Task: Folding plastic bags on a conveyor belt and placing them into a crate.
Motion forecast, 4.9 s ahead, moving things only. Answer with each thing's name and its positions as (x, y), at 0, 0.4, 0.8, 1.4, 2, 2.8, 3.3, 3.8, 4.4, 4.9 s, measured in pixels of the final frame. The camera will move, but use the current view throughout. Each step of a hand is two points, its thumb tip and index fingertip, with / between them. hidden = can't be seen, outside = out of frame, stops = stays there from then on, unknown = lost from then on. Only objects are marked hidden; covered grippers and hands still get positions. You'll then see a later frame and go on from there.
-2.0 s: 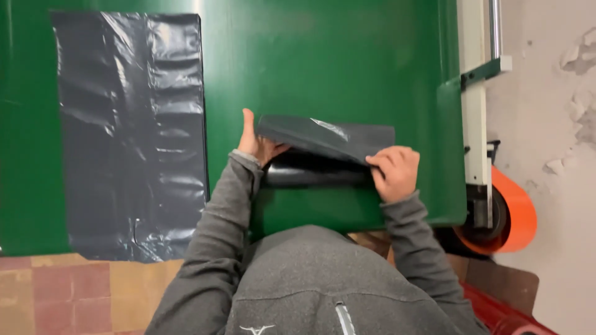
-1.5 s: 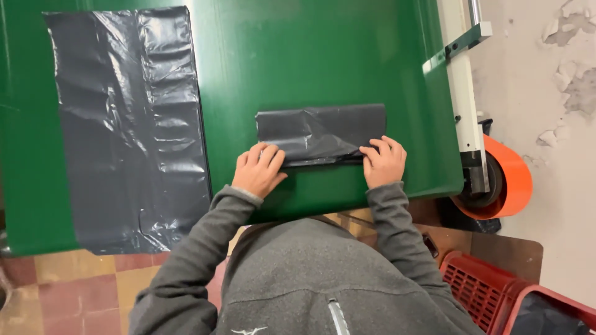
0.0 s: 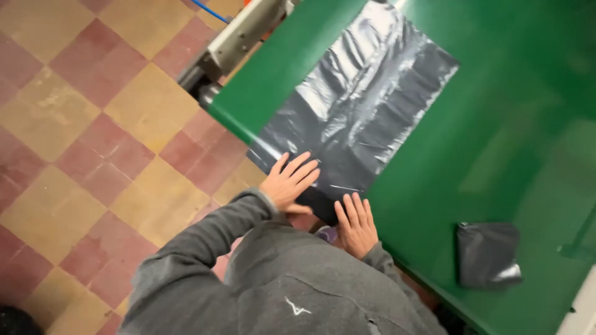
dark gray plastic bag: (487, 254) (487, 254) (487, 254) (487, 254) (487, 254) (487, 254) (487, 254) (487, 254) (478, 248) (527, 330)
dark gray plastic bag: (352, 114) (346, 112) (353, 145) (355, 138) (350, 141) (351, 163) (360, 167) (437, 235) (458, 236) (486, 279)
left hand: (312, 208)/(318, 170) (268, 164)/(281, 152) (297, 125)/(300, 118) (362, 65)/(359, 59) (315, 63)/(339, 96) (313, 176)/(311, 174) (363, 146)/(353, 136) (446, 215)/(450, 207) (479, 231)/(477, 218) (516, 311)/(535, 314)
right hand: (337, 226)/(342, 203) (328, 207)/(324, 186) (387, 201)/(389, 195) (417, 124)/(433, 113) (407, 139)/(410, 134) (317, 188)/(320, 168) (363, 189)/(363, 182) (455, 257)/(475, 268) (483, 262)/(505, 273) (512, 327)/outside

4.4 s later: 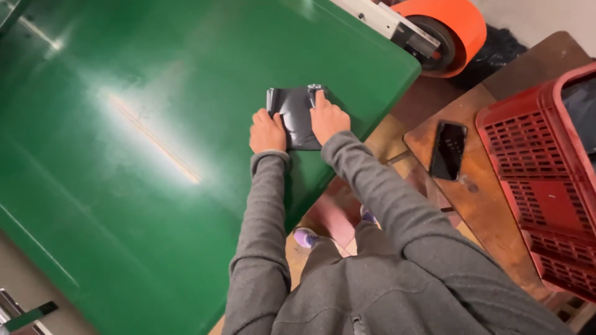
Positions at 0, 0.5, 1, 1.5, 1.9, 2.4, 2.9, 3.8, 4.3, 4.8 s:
dark gray plastic bag: (296, 116) (341, 122) outside outside hidden hidden hidden hidden hidden hidden
dark gray plastic bag: (296, 119) (340, 122) outside outside hidden hidden hidden hidden hidden hidden
dark gray plastic bag: hidden hidden hidden hidden hidden (15, 192) (15, 192) (127, 285) (121, 257) (125, 303)
left hand: (279, 114)/(267, 115) (327, 126)/(327, 112) (553, 204)/(584, 189) (443, 189)/(453, 172) (424, 196)/(428, 181) (335, 229)/(330, 223) (241, 299)/(202, 286) (107, 262)/(105, 260) (104, 247)/(94, 250) (126, 284)/(153, 250)
right hand: (311, 110)/(320, 91) (343, 131)/(349, 76) outside outside outside (359, 212)/(348, 200) (257, 275)/(219, 265) (164, 194)/(163, 185) (161, 185)/(149, 170) (172, 238)/(160, 241)

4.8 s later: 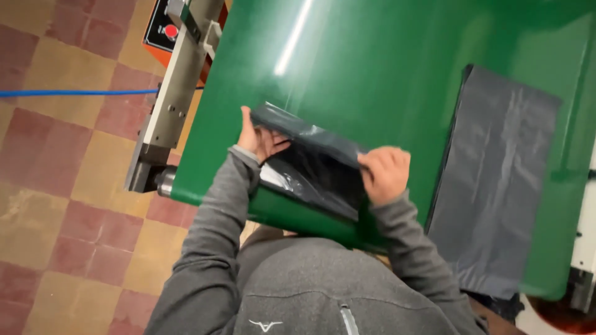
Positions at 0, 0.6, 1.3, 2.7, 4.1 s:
dark gray plastic bag: (309, 160) (300, 175) (308, 185) (342, 185) (342, 185)
dark gray plastic bag: (494, 181) (494, 181) (494, 181) (528, 202) (483, 175)
left hand: (247, 107)/(285, 116) (262, 131)/(267, 124) (268, 197)/(268, 195) (426, 267)/(440, 261) (454, 126)/(450, 109)
right hand: (361, 163)/(360, 156) (338, 209)/(333, 204) (305, 228)/(301, 202) (488, 288)/(509, 269) (499, 141)/(508, 131)

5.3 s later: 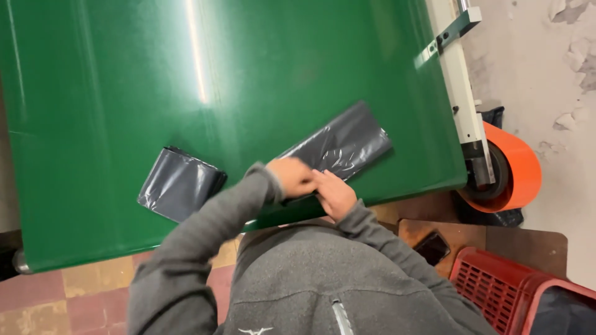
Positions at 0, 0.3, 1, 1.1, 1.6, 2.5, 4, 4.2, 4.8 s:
dark gray plastic bag: (180, 184) (180, 184) (180, 184) (180, 184) (197, 179) (361, 299) hidden hidden hidden
dark gray plastic bag: (333, 151) (349, 142) (292, 169) (241, 172) (171, 184) outside hidden hidden hidden
left hand: (316, 182)/(308, 179) (330, 114)/(324, 133) (274, 168)/(269, 159) (225, 174)/(219, 165) (178, 163)/(163, 157) outside (210, 253)/(199, 228) (184, 240)/(162, 209) (156, 250)/(158, 242)
right hand: (318, 197)/(310, 179) (360, 168)/(359, 162) (317, 164)/(325, 146) (279, 170)/(285, 152) (211, 191)/(235, 162) (379, 318)/(399, 314) unknown

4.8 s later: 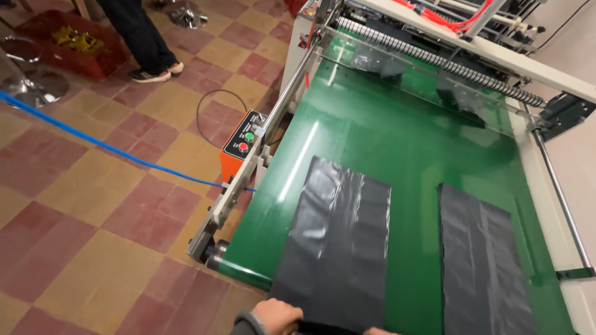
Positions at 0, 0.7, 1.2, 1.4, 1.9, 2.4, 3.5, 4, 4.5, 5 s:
dark gray plastic bag: (337, 251) (358, 222) (368, 211) (370, 208) (359, 238) (368, 263) (357, 261) stops
dark gray plastic bag: (482, 265) (482, 265) (482, 265) (482, 265) (482, 265) (482, 265) (485, 281) (484, 287) (447, 276) (463, 285)
left hand: (293, 322)/(296, 315) (313, 187)/(309, 183) (322, 186)/(315, 177) (321, 201)/(324, 210) (286, 227)/(283, 220) (316, 292)/(314, 288) outside (456, 281)/(452, 276) (441, 215)/(432, 209) (427, 229)/(442, 245)

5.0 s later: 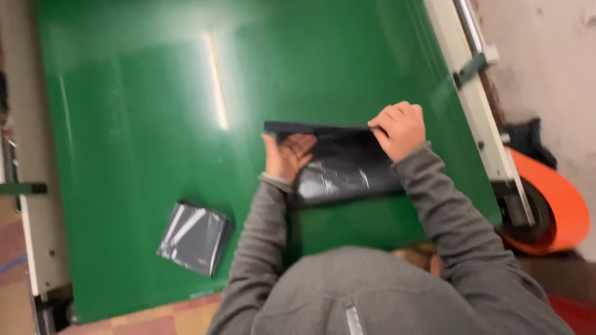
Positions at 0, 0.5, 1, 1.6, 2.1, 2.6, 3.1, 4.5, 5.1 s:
dark gray plastic bag: (195, 238) (195, 238) (195, 238) (195, 238) (195, 238) (205, 231) (227, 259) hidden hidden
dark gray plastic bag: (343, 163) (342, 159) (345, 175) (370, 169) (347, 164) (249, 195) (259, 215) hidden hidden
left hand: (268, 135)/(303, 133) (305, 210)/(292, 185) (326, 237)/(323, 233) (347, 169)/(334, 166) (268, 225)/(262, 217) (190, 212)/(177, 205) (224, 240)/(218, 229) (361, 313)/(363, 301) (219, 303)/(213, 295)
right hand: (372, 130)/(372, 127) (380, 193)/(378, 190) (336, 237)/(329, 218) (382, 194)/(380, 188) (318, 213)/(326, 186) (218, 233)/(230, 208) (236, 249)/(245, 216) outside (246, 276)/(240, 261)

